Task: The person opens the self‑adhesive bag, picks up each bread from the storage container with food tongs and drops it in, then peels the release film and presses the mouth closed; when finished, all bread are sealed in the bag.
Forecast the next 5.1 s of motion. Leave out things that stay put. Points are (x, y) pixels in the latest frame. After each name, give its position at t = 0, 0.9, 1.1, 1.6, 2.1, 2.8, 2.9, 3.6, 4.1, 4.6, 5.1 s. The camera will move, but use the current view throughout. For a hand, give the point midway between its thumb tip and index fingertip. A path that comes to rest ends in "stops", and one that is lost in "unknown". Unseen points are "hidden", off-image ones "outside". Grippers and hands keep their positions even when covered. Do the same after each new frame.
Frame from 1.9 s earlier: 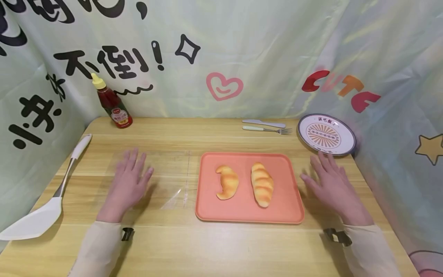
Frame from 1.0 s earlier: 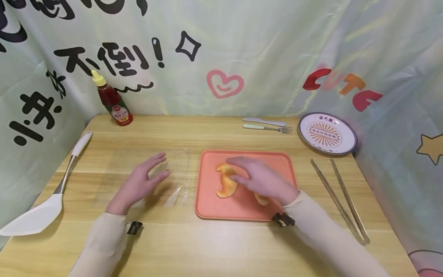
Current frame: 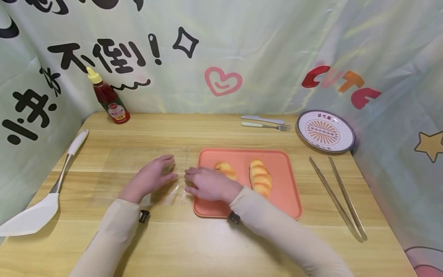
left hand: (178, 168) (177, 170) (176, 170) (171, 165) (169, 162) (169, 161) (169, 161) (168, 159) (165, 156) stops
right hand: (187, 184) (187, 193) (187, 193) (186, 196) (187, 195) (193, 202) (195, 203) (194, 197) (192, 198) (193, 200) (194, 202)

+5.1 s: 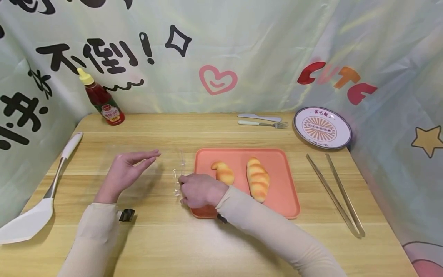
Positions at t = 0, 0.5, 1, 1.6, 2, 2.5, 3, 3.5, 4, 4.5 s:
right hand: (190, 203) (186, 197) (184, 194) (214, 166) (258, 154) (295, 157) (317, 159) (339, 175) (347, 194) (343, 201)

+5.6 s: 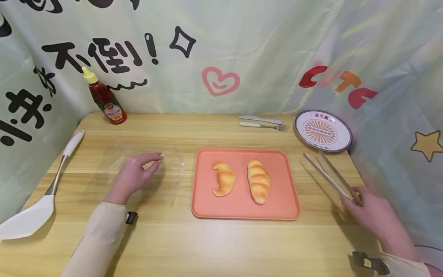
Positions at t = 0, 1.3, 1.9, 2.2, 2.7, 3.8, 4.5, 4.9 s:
metal food tongs: (340, 185) (310, 205) (309, 207) (309, 205) (312, 195) (296, 175) (277, 170) (264, 171)
long striped bread roll: (259, 182) (259, 182) (259, 182) (259, 182) (263, 174) (244, 168) (226, 169) (215, 174)
right hand: (352, 194) (325, 218) (321, 219) (322, 216) (327, 207) (311, 182) (291, 175) (279, 174)

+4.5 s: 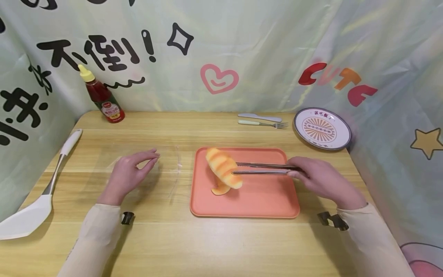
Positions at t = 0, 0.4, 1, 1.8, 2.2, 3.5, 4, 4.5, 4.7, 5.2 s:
clear plastic self-adhesive bag: (136, 173) (136, 173) (136, 173) (137, 173) (138, 173) (142, 172) stops
metal food tongs: (276, 169) (262, 170) (243, 169) (225, 166) (222, 164) (198, 163) (189, 163) (182, 164) stops
long striped bread roll: (224, 168) (213, 173) (195, 178) (180, 177) (178, 176) (159, 179) (152, 180) (144, 179) (139, 177) (138, 180)
left hand: (159, 160) (160, 160) (159, 160) (159, 161) (160, 161) (165, 160) (166, 158) stops
right hand: (290, 173) (278, 172) (259, 171) (243, 167) (240, 165) (215, 164) (209, 162) (199, 163) stops

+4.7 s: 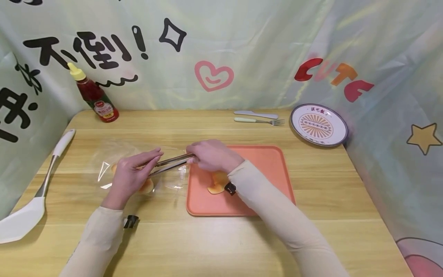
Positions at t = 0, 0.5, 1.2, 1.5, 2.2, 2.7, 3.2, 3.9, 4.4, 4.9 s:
metal food tongs: (174, 163) (174, 164) (173, 168) (176, 165) (208, 154) (226, 155) (245, 157) (261, 170) (262, 183) (260, 190)
long striped bread roll: (133, 178) (132, 181) (132, 188) stops
left hand: (162, 158) (162, 155) (162, 155) (158, 153) (155, 150) stops
right hand: (192, 161) (192, 163) (191, 166) (194, 165) (222, 157) (244, 161) (262, 167) (280, 181) (279, 194) (277, 200)

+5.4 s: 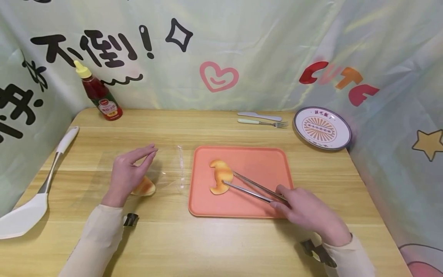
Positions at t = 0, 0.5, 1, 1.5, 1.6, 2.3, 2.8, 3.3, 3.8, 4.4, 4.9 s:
metal food tongs: (263, 192) (264, 189) (266, 183) (264, 179) (263, 178) (251, 169) (240, 165) (226, 162) (219, 160) (212, 161) (207, 160)
small croissant: (223, 176) (223, 176) (221, 174) (219, 173) (218, 172) (206, 169) (195, 167) (183, 165) (176, 166) (170, 168) (166, 168)
right hand: (279, 205) (282, 200) (284, 192) (282, 185) (281, 184) (270, 174) (258, 167) (245, 163) (237, 161) (231, 164) (225, 162)

